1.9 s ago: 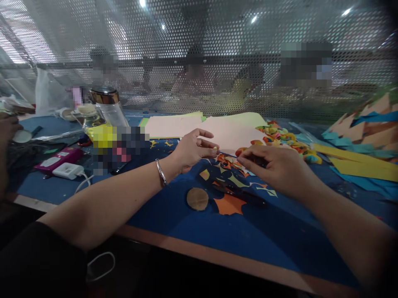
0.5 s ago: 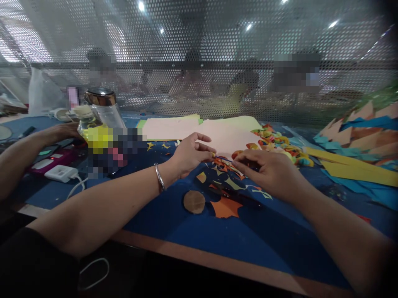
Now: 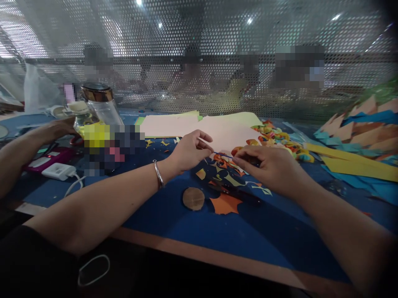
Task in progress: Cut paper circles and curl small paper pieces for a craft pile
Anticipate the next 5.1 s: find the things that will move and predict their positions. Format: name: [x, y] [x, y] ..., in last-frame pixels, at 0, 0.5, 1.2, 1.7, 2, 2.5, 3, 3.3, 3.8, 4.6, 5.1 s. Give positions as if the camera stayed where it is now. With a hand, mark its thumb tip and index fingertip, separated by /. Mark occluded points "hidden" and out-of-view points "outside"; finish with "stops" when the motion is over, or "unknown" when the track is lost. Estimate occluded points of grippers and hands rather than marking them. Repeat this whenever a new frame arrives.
thin blue curling stick: [225, 155] [228, 152] [227, 152] [229, 149] [228, 149] [238, 146] [235, 149] [237, 147] [239, 146] [237, 147] [245, 168]
small yellow paper petal piece: hidden hidden hidden [218, 152] [213, 143] [226, 159] [224, 161] [226, 160] [226, 162] [213, 149] [226, 158]
left hand: [211, 154]/[211, 144] [219, 177]/[222, 176] [215, 175]/[218, 177] [221, 157]/[219, 150] [222, 155]/[216, 143] [226, 164]/[224, 145] [227, 167]/[226, 147] [230, 162]/[224, 144] [229, 162]/[224, 145] [217, 151]/[213, 139] [224, 156]/[216, 145]
right hand: [234, 159]/[237, 165] [238, 158]/[241, 162] [236, 158]/[239, 162] [237, 155]/[238, 158] [233, 155]/[235, 159] [229, 158]/[228, 161] [227, 163]/[223, 164] [229, 161]/[226, 163] [229, 160]/[230, 162] [230, 159]/[232, 162] [230, 164]/[232, 167]

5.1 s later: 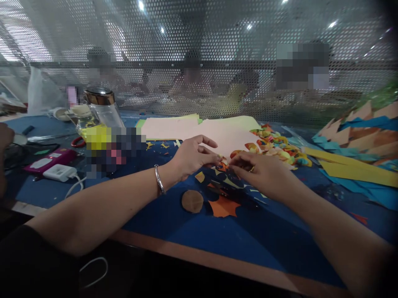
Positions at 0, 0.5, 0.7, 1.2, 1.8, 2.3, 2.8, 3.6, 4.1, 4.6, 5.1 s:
thin blue curling stick: [242, 170] [252, 196] stops
small yellow paper petal piece: [224, 161] [224, 163] [223, 163] [224, 160] [224, 160] [228, 170] [229, 169] [219, 161] stops
left hand: [222, 159]/[215, 148] [227, 167]/[220, 155] [227, 166]/[221, 155] [226, 165]/[223, 153] [223, 164]/[221, 149] [210, 163]/[211, 164] [207, 177]/[207, 168] [215, 163]/[219, 160] [219, 162]/[222, 161] stops

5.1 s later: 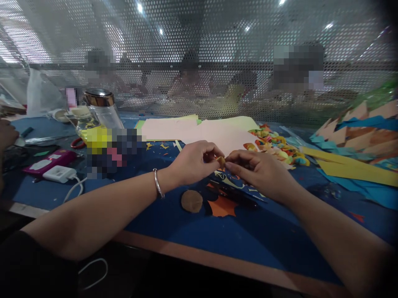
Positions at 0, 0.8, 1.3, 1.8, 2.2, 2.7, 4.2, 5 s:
small yellow paper petal piece: [221, 162] [225, 164] [226, 163] [225, 164] [225, 166] [225, 166] [220, 171] [224, 167]
left hand: [220, 162]/[221, 163] [227, 170]/[226, 163] [229, 167]/[228, 161] [226, 167]/[223, 163] [225, 166]/[222, 164] [227, 166]/[220, 160] [220, 166]/[220, 160] [222, 157]/[218, 154]
right hand: [223, 164]/[225, 169] [224, 163]/[228, 171] [227, 163]/[229, 169] [225, 165]/[227, 169] [226, 168]/[228, 170] [225, 168]/[227, 170] [223, 172]/[221, 168] [224, 168]/[225, 168]

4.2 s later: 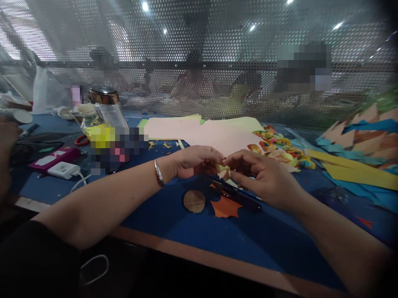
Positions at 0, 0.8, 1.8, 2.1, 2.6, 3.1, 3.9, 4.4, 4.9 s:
small yellow paper petal piece: [224, 171] [228, 168] [231, 165] [232, 164] [231, 166] [231, 166] [230, 163] stops
left hand: [224, 166]/[223, 160] [226, 157]/[222, 155] [235, 169]/[226, 154] [234, 168]/[226, 154] [231, 166]/[224, 154] [221, 166]/[225, 166] [228, 169]/[226, 168] [224, 168]/[225, 168] [224, 166]/[225, 165]

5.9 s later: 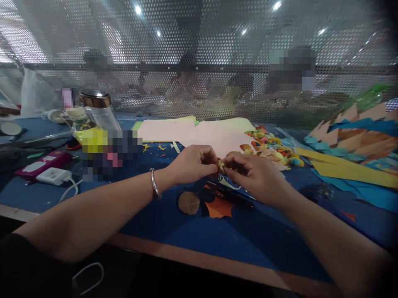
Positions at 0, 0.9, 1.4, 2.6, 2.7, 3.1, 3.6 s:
left hand: [217, 170]/[216, 167] [216, 170]/[215, 167] [216, 170]/[215, 169] [218, 169]/[216, 169] [218, 169]/[216, 169] [214, 169]/[214, 171] [212, 173]/[214, 175]

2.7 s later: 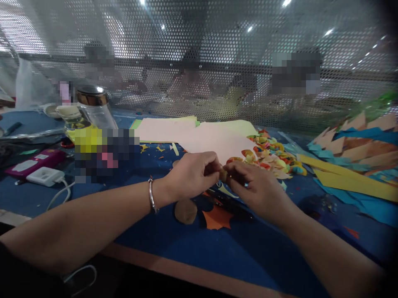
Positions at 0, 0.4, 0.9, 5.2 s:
small yellow paper petal piece: [223, 175] [221, 175] [219, 178] [230, 188]
blue hot glue gun: [326, 209] [326, 209] [326, 209] [316, 244]
left hand: [218, 176]/[216, 176] [214, 176]/[214, 178] [212, 180]/[213, 182] [227, 192]/[220, 185]
right hand: [227, 177]/[226, 181] [227, 177]/[225, 182] [226, 182]/[226, 189] [300, 260]/[273, 244]

